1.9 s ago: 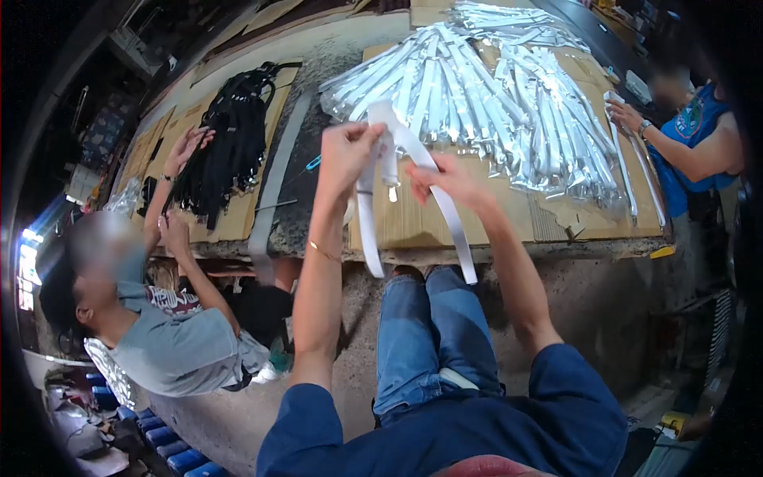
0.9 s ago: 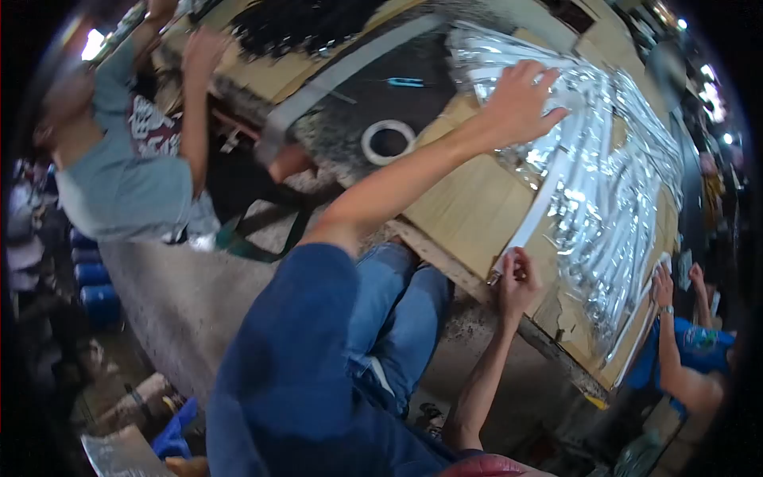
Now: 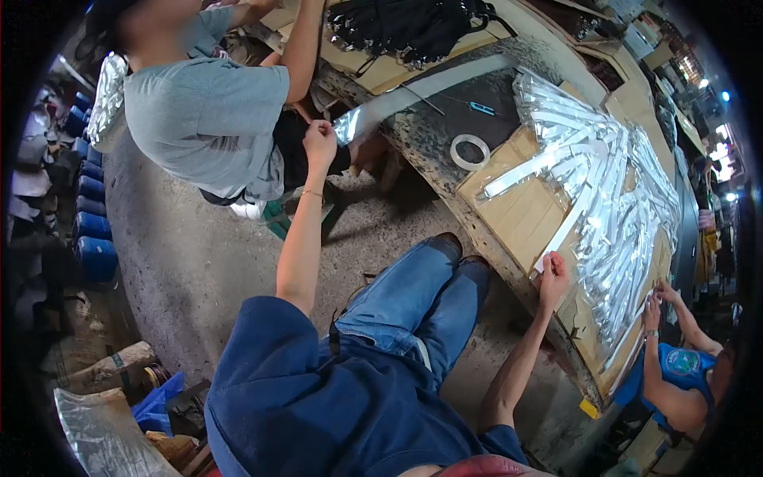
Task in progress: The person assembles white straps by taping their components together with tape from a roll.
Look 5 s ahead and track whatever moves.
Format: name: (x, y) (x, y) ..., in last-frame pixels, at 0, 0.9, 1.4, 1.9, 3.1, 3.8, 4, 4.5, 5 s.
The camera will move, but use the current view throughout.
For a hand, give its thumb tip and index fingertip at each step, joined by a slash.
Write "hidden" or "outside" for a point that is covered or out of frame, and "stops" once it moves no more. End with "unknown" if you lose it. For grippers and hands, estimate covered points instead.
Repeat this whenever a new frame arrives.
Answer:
white Y-shaped suspender strap: (587, 197) (584, 204) (583, 201) (584, 204) (587, 199) (589, 200) (591, 202) (599, 247) (599, 247)
long clear plastic sleeve: (411, 91) (422, 90) (420, 90) (410, 94) (483, 68) (469, 50) (450, 21) (480, 255) (451, 305)
left hand: (329, 127)/(326, 123) (349, 129)/(339, 132) (346, 129)/(339, 125) (301, 87)/(302, 85) (462, 86)/(457, 76) (442, 41)/(441, 41) outside (496, 224)/(484, 234) (447, 283)/(433, 286)
right hand: (547, 256)/(549, 253) (548, 257)/(550, 254) (548, 257)/(550, 254) (548, 257)/(550, 254) (551, 259)/(551, 259) (551, 259)/(551, 259) (553, 260)/(556, 258) (488, 251)/(537, 212) (472, 307)/(485, 290)

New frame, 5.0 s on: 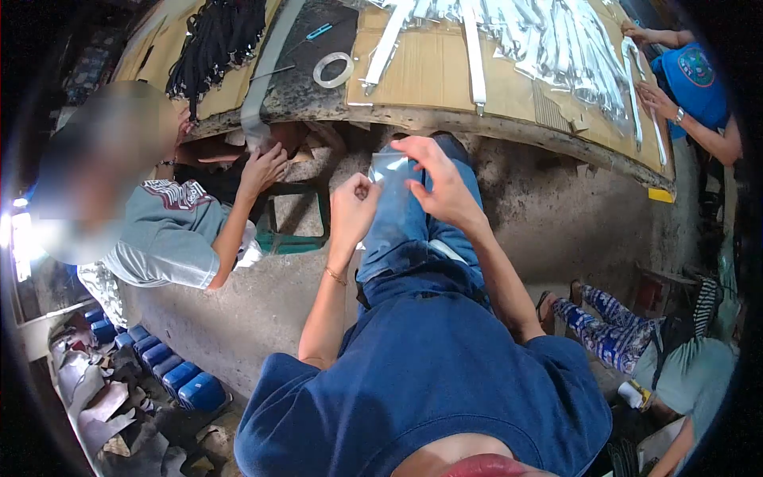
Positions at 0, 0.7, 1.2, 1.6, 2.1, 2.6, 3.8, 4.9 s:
long clear plastic sleeve: (391, 197) (423, 181) (431, 174) (436, 175) (436, 198) (424, 216) (413, 210) (426, 200)
left hand: (378, 181)/(371, 194) (433, 132)/(437, 131) (435, 129)/(436, 129) (444, 128)/(444, 128) (440, 157)/(442, 158) (428, 180)/(429, 179) (419, 171)/(423, 158) (427, 166)/(419, 148)
right hand: (405, 184)/(396, 161) (431, 155)/(424, 162) (442, 145)/(437, 140) (449, 141)/(446, 142) (440, 164)/(439, 165) (432, 188)/(433, 187) (424, 186)/(434, 162) (440, 168)/(446, 152)

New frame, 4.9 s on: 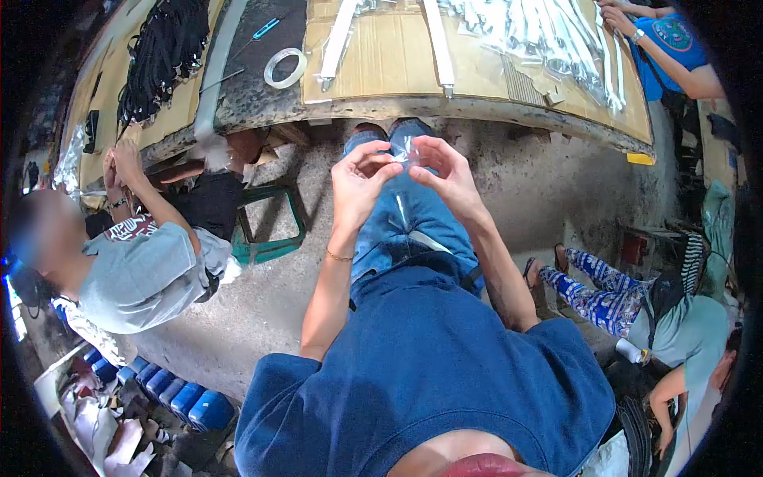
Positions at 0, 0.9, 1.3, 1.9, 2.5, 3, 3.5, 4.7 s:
long clear plastic sleeve: (402, 203) (407, 193) (412, 192) (416, 186) (418, 168) (420, 163) (426, 150) (435, 128)
left hand: (398, 166)/(388, 146) (411, 163)/(397, 129) (422, 156)/(411, 126) (438, 146)/(437, 132) (442, 120)/(443, 120) (441, 113)/(440, 112) (444, 106)/(443, 106) (434, 87)/(441, 91)
right hand: (413, 167)/(418, 147) (429, 132)/(425, 129) (433, 140)/(430, 134) (445, 129)/(446, 126) (437, 72)/(450, 77) (439, 73)/(446, 74) (441, 70)/(448, 70) (442, 60)/(446, 64)

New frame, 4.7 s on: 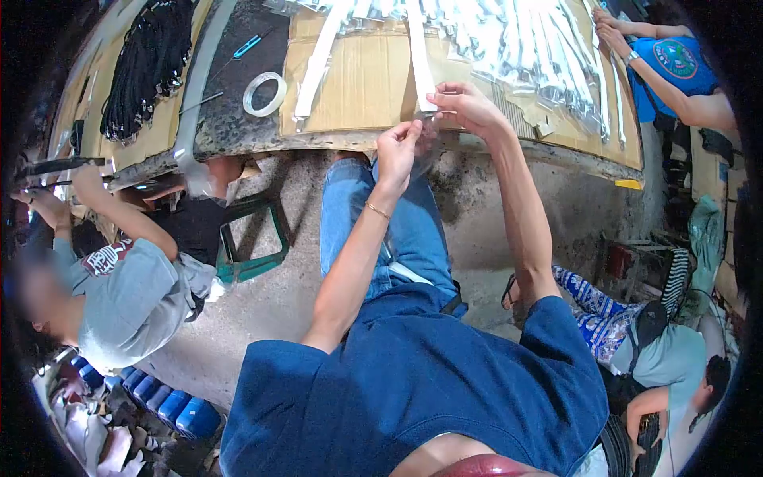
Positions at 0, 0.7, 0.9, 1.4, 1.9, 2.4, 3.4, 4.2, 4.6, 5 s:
white Y-shaped suspender strap: (417, 42) (417, 36) (417, 37) (410, 34) (406, 38) (404, 31) (409, 35) (411, 26) (424, 16) (435, 33)
long clear plastic sleeve: (417, 167) (417, 164) (416, 164) (411, 146) (404, 111) (401, 101) (407, 108) (419, 107) (431, 89) (438, 91)
left hand: (418, 122)/(426, 125) (412, 116)/(420, 120) (407, 110)/(415, 112) (413, 81)/(415, 81) (406, 40)/(396, 41) (402, 16)/(388, 17) outside outside outside (285, 20)/(278, 25)
right hand: (428, 94)/(432, 97) (421, 93)/(426, 96) (421, 96)/(426, 97) (413, 61)/(413, 65) (404, 17)/(402, 22) outside outside outside outside outside

